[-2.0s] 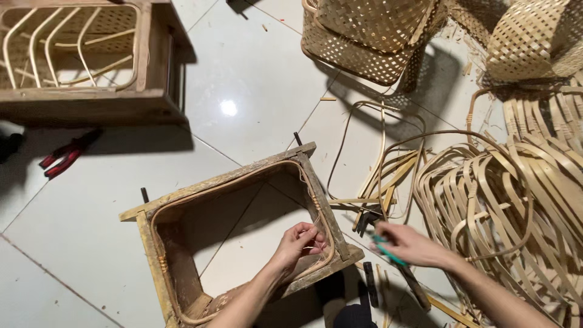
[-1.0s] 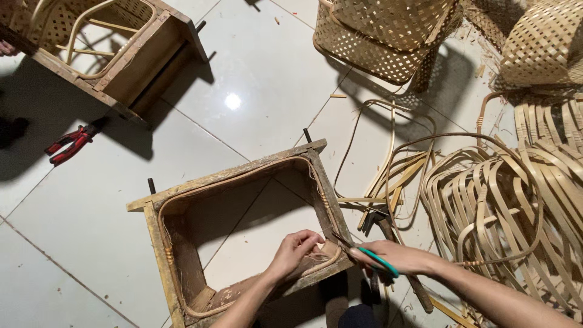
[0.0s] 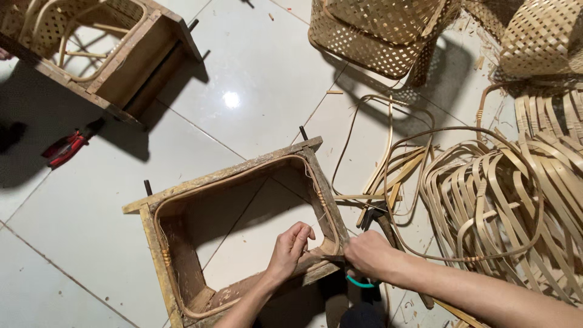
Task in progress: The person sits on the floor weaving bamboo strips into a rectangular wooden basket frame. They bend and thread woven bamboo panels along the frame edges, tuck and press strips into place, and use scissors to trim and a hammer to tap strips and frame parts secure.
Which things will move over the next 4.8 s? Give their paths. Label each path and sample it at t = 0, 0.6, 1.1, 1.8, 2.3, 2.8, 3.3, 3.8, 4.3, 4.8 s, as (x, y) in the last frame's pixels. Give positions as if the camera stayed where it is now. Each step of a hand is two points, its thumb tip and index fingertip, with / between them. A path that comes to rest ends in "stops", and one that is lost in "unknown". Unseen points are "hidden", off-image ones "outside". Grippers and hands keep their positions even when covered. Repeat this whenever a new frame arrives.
teal-handled scissors: (355, 275) (350, 271) (354, 250) (355, 235) (357, 218) (317, 166) (305, 154) (301, 154) (333, 167) (332, 187)
bunch of thin bamboo trimmings: (307, 244) (294, 240) (274, 225) (236, 206) (307, 191) (300, 189) (297, 178) (299, 185) (291, 192) (232, 198)
left hand: (308, 229)/(311, 240) (289, 220)/(297, 231) (269, 214)/(279, 222) (221, 196)/(233, 200) (309, 167)/(306, 179) (301, 183)/(300, 194) (301, 181)/(299, 181) (296, 174)/(302, 174) (279, 185)/(289, 194) (210, 186)/(223, 192)
right hand: (350, 272)/(366, 255) (343, 287)/(358, 254) (346, 264)/(361, 242) (336, 227)/(335, 228) (347, 214)/(342, 224) (307, 174)/(328, 159) (297, 166)/(321, 154) (295, 163)/(314, 153) (334, 168)/(330, 156) (332, 185)/(334, 175)

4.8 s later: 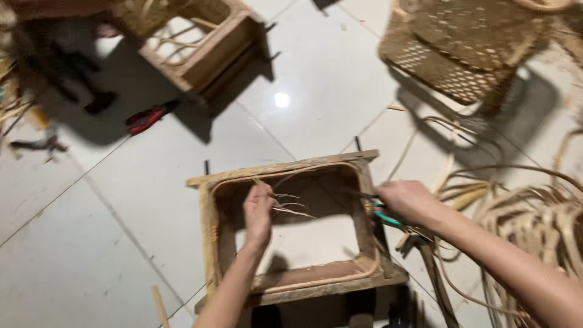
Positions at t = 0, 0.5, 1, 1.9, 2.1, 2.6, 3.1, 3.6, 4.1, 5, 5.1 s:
teal-handled scissors: (379, 210) (296, 227) (232, 198) (239, 208) (256, 213) (282, 198) (297, 192) (247, 233) (281, 226) (295, 282) (295, 282)
bunch of thin bamboo trimmings: (278, 200) (133, 162) (167, 212) (223, 190) (229, 189) (243, 223) (228, 213) (232, 201) (224, 248) (248, 239) (247, 238)
left hand: (260, 184)/(270, 193) (144, 166)/(143, 176) (180, 213)/(180, 234) (233, 197)/(227, 196) (232, 200)/(234, 192) (242, 228)/(247, 219) (221, 223)/(235, 211) (229, 215)/(235, 205) (221, 253)/(224, 252) (247, 246)/(245, 242) (248, 244)/(245, 242)
right hand: (380, 208)/(384, 199) (285, 232)/(288, 228) (221, 207)/(228, 199) (229, 212)/(234, 204) (250, 207)/(252, 210) (272, 193)/(281, 201) (291, 198)/(304, 199) (245, 237)/(248, 214) (270, 221)/(286, 225) (294, 292)/(309, 276) (290, 294)/(307, 268)

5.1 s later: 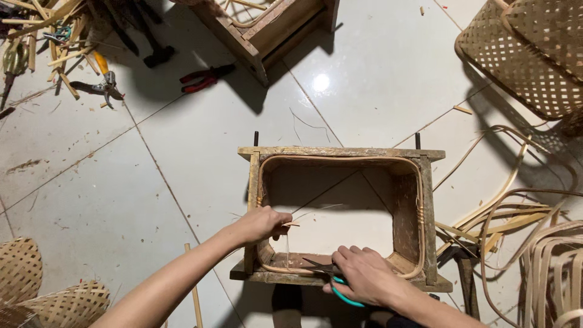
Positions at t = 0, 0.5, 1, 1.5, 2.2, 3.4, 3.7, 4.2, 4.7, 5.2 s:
teal-handled scissors: (335, 279) (323, 280) (321, 267) (282, 251) (376, 270) outside stops
rectangular wooden basket frame: (341, 218) (341, 218) (341, 218) (341, 218) (341, 218) (341, 218) (339, 221) (325, 205) (322, 207) (328, 223)
bunch of thin bamboo trimmings: (290, 224) (289, 218) (286, 193) (309, 201) (172, 130) (147, 217) stops
left hand: (287, 230)/(284, 227) (281, 227)/(284, 222) (281, 202)/(278, 203) (300, 212)/(296, 211) (165, 140)/(163, 134) (331, 168)/(342, 142) (250, 213)/(248, 196) (239, 210)/(236, 195) (242, 204)/(241, 194) (249, 224)/(250, 215)
right hand: (326, 289)/(346, 267) (308, 293)/(341, 283) (309, 268)/(322, 270) (268, 240)/(276, 259) (362, 258)/(362, 275) (449, 266)/(454, 265) (422, 207)/(421, 196) (437, 207)/(437, 186) (420, 224)/(422, 211) (424, 239)/(420, 221)

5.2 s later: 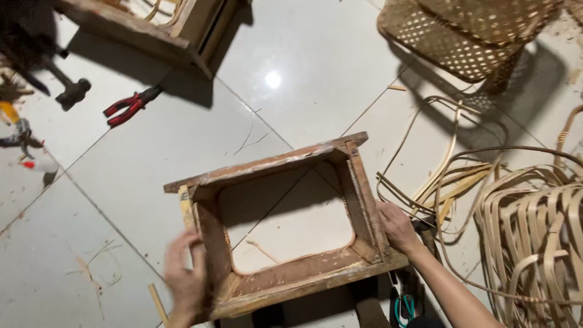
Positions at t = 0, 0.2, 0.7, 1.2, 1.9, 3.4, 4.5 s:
rectangular wooden basket frame: (282, 226) (283, 227) (268, 228) (276, 226) stops
thin brown rattan hoop: (515, 224) (515, 224) (515, 224) (539, 224) (303, 203) (284, 214) (282, 211)
left hand: (198, 248)/(197, 240) (297, 296)/(293, 271) (287, 304)/(298, 278) (306, 299)/(306, 270) (241, 279)/(241, 268) (254, 308)/(236, 285) (244, 289)/(242, 281)
right hand: (377, 218)/(370, 202) (381, 220)/(379, 204) (407, 238)/(406, 228) (459, 258)/(462, 246) (371, 256)/(356, 247) (375, 242)/(375, 211) (376, 238)/(386, 233)

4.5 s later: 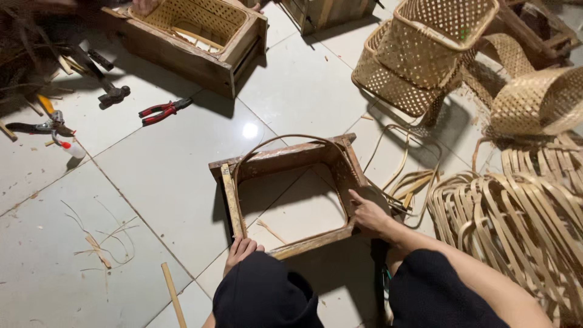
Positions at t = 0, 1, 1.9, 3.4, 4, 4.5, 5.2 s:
left hand: (261, 256)/(259, 250) (270, 278)/(256, 259) (255, 174)/(256, 163) (295, 162)/(289, 157) (290, 170)/(283, 167) (302, 170)/(289, 151) (306, 177)/(297, 150)
right hand: (361, 220)/(368, 215) (289, 150)/(277, 146) (291, 168)/(283, 164) (376, 222)/(364, 213) (374, 227)/(378, 229) (327, 246)/(319, 238) (317, 259)/(302, 237)

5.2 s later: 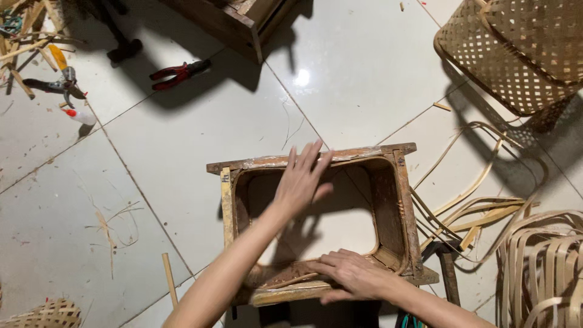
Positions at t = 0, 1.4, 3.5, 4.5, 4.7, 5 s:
thin brown rattan hoop: (319, 219) (318, 221) hidden (327, 240) stops
short bamboo scrap: (288, 248) (276, 213) hidden hidden hidden hidden
left hand: (333, 189)/(327, 152) (314, 299)/(314, 275) unknown
right hand: (324, 302)/(313, 264) (284, 214)/(286, 212) (305, 219)/(302, 201) (337, 136)/(317, 119) (337, 176)/(316, 158) (325, 203)/(326, 178)

